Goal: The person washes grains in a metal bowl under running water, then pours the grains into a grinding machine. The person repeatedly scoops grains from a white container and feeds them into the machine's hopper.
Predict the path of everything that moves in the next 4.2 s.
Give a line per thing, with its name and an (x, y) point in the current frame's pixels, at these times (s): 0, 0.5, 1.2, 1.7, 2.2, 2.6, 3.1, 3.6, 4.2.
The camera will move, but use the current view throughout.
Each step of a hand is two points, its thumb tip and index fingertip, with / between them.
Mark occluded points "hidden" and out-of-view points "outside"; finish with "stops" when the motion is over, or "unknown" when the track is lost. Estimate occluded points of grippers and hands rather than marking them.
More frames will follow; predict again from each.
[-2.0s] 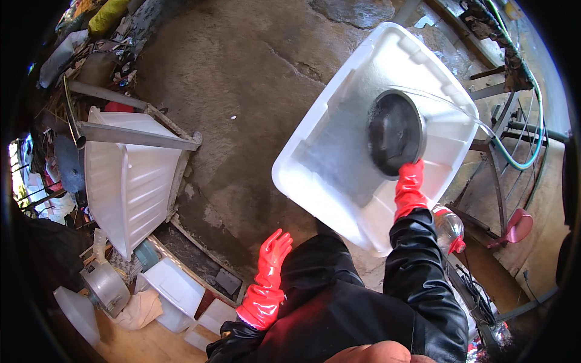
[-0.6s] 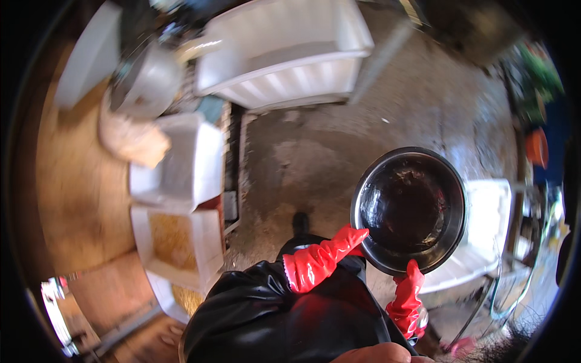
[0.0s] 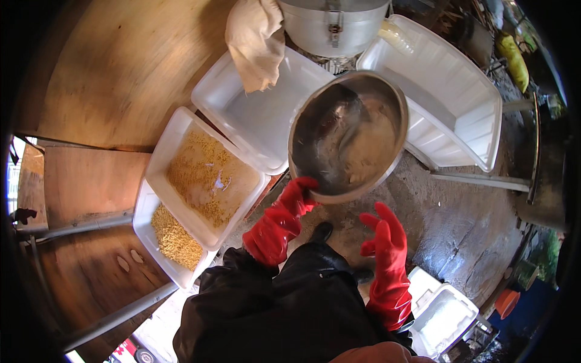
stainless steel bowl: (349, 136) (259, 106) (457, 312) outside outside outside outside hidden hidden
left hand: (307, 180)/(316, 184) (309, 137)/(312, 124) (407, 267)/(399, 268) (434, 352)/(433, 340) (432, 322)/(425, 308) (436, 324)/(430, 309) (464, 337)/(464, 328) (506, 292)/(512, 292) outside
right hand: (382, 223)/(379, 211) (372, 251)/(367, 241) (419, 331)/(421, 320) outside outside outside (468, 358)/(475, 342) unknown

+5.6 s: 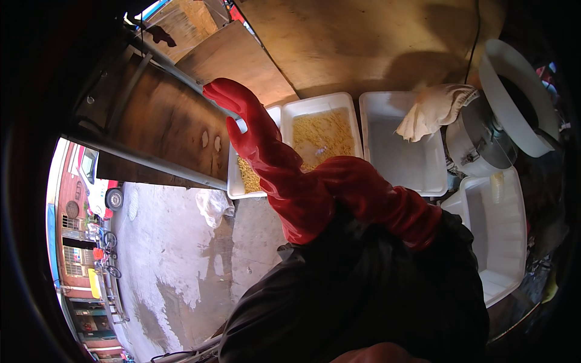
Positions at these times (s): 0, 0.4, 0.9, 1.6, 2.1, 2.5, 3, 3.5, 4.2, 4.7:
black long-handled ladle: (520, 104) (520, 104) (520, 104) (520, 104) (528, 94) (432, 12) (301, 141) (286, 148) (302, 141) (302, 142)
left hand: (191, 133)/(190, 106) (194, 138)/(195, 109) (238, 101)/(239, 88) (306, 199)/(306, 191) (353, 141)/(360, 136) (414, 90)/(437, 93) (325, 144)/(325, 147) (299, 148)/(300, 149) (315, 135)/(315, 138) (314, 129)/(315, 132)
right hand: (331, 199)/(313, 183) (320, 208)/(313, 195) (303, 199)/(301, 192) (543, 203)/(543, 192) unknown

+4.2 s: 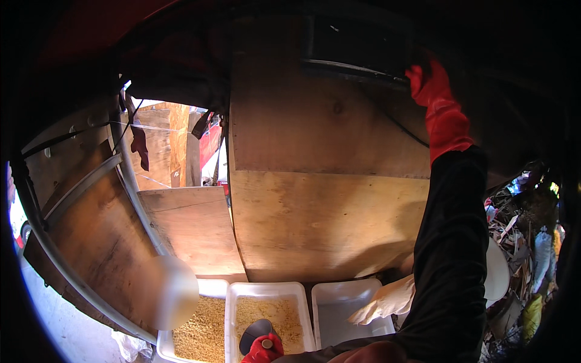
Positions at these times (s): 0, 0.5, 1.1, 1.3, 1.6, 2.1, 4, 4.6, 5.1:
black long-handled ladle: (257, 335) (257, 335) (247, 338) (248, 336) (246, 339) (271, 311) (290, 315) (446, 227) (498, 245)
dark breaker box cover: (359, 45) (362, 17) (341, 20) (343, 20) (333, 46) hidden hidden hidden hidden
left hand: (275, 335)/(275, 337) (275, 329)/(275, 331) (268, 328)/(269, 331) (269, 328)/(270, 330) (267, 336)/(269, 338) (291, 328)/(299, 328) outside outside outside
right hand: (426, 57)/(416, 56) (397, 38)/(393, 29) (368, 37)/(383, 36) (372, 35)/(386, 37) (369, 33)/(383, 35) (319, 300)/(315, 307) (307, 342)/(297, 343) (462, 245)/(453, 237) (505, 261)/(496, 258)

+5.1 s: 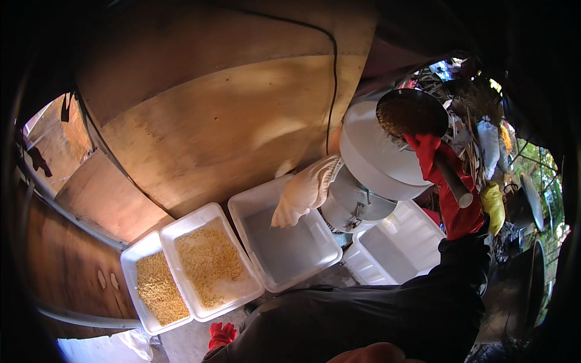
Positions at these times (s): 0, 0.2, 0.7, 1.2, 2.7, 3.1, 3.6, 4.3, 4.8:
black long-handled ladle: (413, 118) (420, 122) (425, 119) (427, 118) (340, 151) (218, 252) (224, 272) (212, 234) (313, 105)
left hand: (210, 322)/(216, 322) (211, 317)/(216, 316) (216, 317)/(219, 317) (214, 313)/(215, 314) (220, 326)/(224, 327) (216, 356)/(222, 355) outside (207, 314)/(207, 308) (213, 305)/(219, 304)
right hand: (431, 139)/(417, 134) (437, 148)/(431, 157) (439, 148)/(436, 157) (434, 149)/(420, 151) (332, 203)/(319, 205) (236, 262)/(242, 263) (236, 280)/(238, 285) (228, 256)/(217, 266) (336, 118)/(304, 117)

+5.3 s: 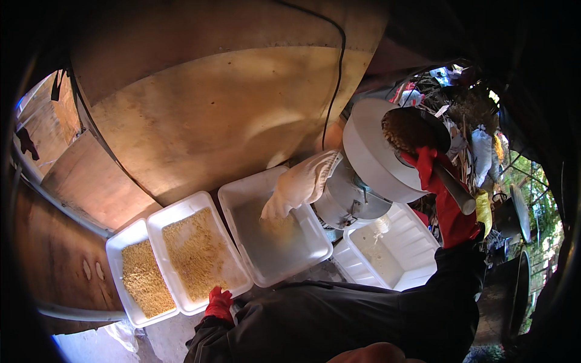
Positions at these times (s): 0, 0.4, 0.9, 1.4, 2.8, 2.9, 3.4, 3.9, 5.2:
black long-handled ladle: (416, 135) (424, 136) (427, 132) (423, 126) (193, 228) (196, 235) (195, 261) (195, 236) (420, 139)
left hand: (215, 286)/(219, 287) (222, 271)/(227, 270) (223, 270)/(231, 266) (226, 273)/(233, 269) (194, 296)/(195, 291) (193, 299)/(193, 292) (192, 298)/(190, 292) (191, 292)/(196, 287) (224, 269)/(230, 264)
right hand: (432, 148)/(429, 157) (442, 158)/(433, 168) (435, 154)/(434, 167) (438, 158)/(432, 161) (209, 234)/(216, 235) (209, 242)/(214, 245) (215, 273)/(215, 278) (215, 256)/(208, 263) (436, 159)/(416, 156)

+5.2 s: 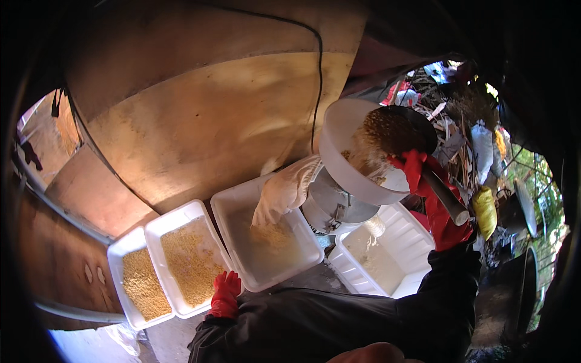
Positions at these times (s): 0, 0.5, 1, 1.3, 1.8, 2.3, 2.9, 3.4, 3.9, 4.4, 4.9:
black long-handled ladle: (401, 135) (400, 124) (405, 118) (403, 119) (405, 115) (406, 113) (399, 115) (391, 115) (403, 93) (196, 228) (203, 259)
left hand: (216, 275)/(223, 270) (219, 280)/(223, 276) (214, 269)/(221, 265) (213, 270)/(220, 263) (223, 275)/(224, 267) (219, 275)/(222, 267) (213, 277)/(220, 274) (215, 278)/(222, 276) (215, 287)/(220, 283) (198, 300)/(203, 297) (190, 305)/(198, 301)
right hand: (419, 154)/(399, 153) (419, 145)/(401, 144) (429, 141)/(422, 150) (428, 143)/(421, 153) (423, 140)/(422, 154) (419, 135)/(425, 150) (408, 142)/(401, 155) (409, 150)/(407, 154) (411, 147)/(403, 144) (216, 243)/(217, 246) (218, 267)/(219, 269)

